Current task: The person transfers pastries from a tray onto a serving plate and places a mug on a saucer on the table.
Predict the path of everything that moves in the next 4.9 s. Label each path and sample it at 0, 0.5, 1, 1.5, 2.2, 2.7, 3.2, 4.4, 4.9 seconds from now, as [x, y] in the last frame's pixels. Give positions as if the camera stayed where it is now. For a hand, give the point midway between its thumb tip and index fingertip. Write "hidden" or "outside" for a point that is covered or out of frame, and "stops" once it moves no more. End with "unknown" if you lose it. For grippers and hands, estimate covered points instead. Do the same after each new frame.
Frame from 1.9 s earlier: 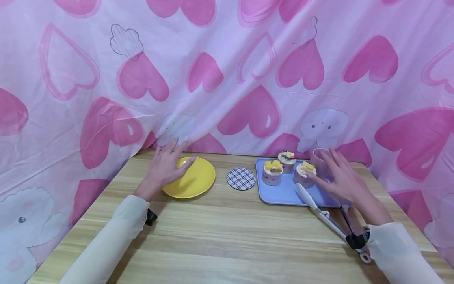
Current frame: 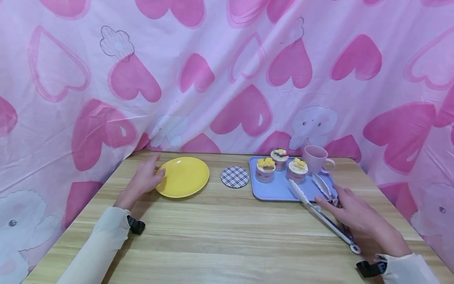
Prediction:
white-tipped metal tongs: [328, 212] [328, 211] [328, 210] [330, 206] [327, 194] [327, 194] [325, 193] [321, 190] [322, 187]
left hand: [161, 162] [162, 165] [160, 169] stops
right hand: [327, 192] [328, 203] [329, 207] [329, 204] [332, 194] [331, 197] [331, 198] [327, 198] [326, 194]

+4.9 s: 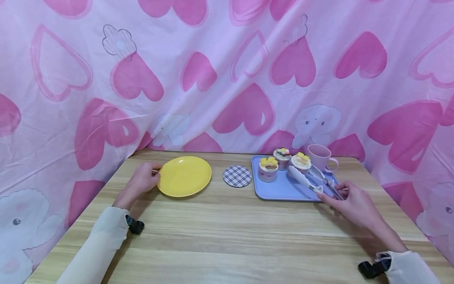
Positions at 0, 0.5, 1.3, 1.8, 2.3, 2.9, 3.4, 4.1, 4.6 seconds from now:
white-tipped metal tongs: [326, 187] [320, 179] [289, 165] [279, 165] [267, 167] [256, 169] [244, 175] [234, 177] [227, 178]
cup pastry with white cream and yellow topping: [300, 165] [295, 154] [264, 143] [253, 144] [242, 148] [232, 150] [219, 156] [210, 161] [204, 164]
right hand: [330, 194] [325, 186] [293, 172] [282, 170] [270, 173] [258, 175] [246, 180] [236, 183] [231, 184]

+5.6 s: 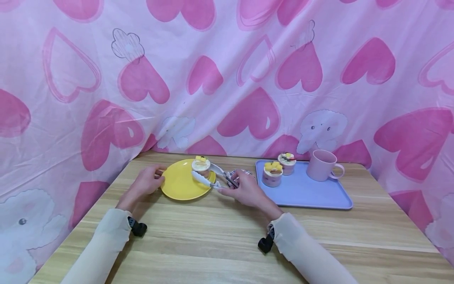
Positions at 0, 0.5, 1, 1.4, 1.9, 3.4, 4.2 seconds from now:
white-tipped metal tongs: [223, 181] [220, 180] [219, 180] [225, 178] [226, 181] [251, 176] [271, 173]
right hand: [225, 187] [222, 186] [222, 186] [227, 183] [228, 186] [255, 183] [272, 180]

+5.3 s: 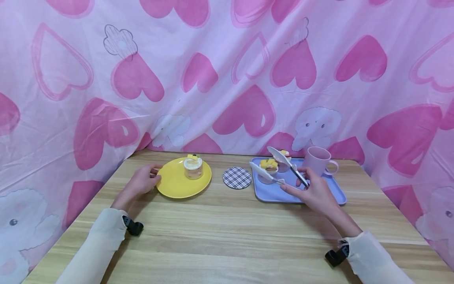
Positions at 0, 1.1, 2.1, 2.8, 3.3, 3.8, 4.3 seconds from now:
white-tipped metal tongs: [287, 176] [287, 181] [288, 181] [288, 181] [285, 179] [281, 179] [276, 178]
cup pastry with yellow fruit and brown topping: [267, 170] [267, 170] [268, 170] [268, 170] [265, 168] [260, 167] [256, 165]
right hand: [292, 180] [292, 186] [292, 187] [291, 187] [289, 186] [285, 184] [280, 183]

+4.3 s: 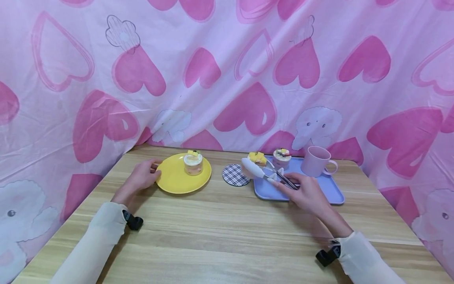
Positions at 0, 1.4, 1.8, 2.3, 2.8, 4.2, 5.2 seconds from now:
white-tipped metal tongs: [277, 176] [248, 166] [240, 165] [229, 165] [218, 168] [203, 179] [205, 181]
cup pastry with yellow fruit and brown topping: [257, 163] [228, 154] [220, 152] [208, 153] [197, 156] [182, 172] [181, 174]
right hand: [280, 181] [251, 168] [241, 166] [230, 167] [219, 169] [203, 181] [206, 183]

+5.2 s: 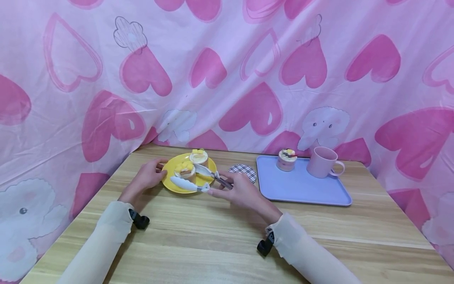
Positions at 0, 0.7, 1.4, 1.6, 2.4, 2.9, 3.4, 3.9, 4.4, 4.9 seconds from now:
white-tipped metal tongs: [211, 181] [228, 186] [250, 178] [260, 173] [283, 168] [301, 167] [306, 166] [305, 169] stops
right hand: [211, 183] [230, 186] [250, 180] [260, 175] [286, 168] [304, 167] [310, 166] [309, 169] stops

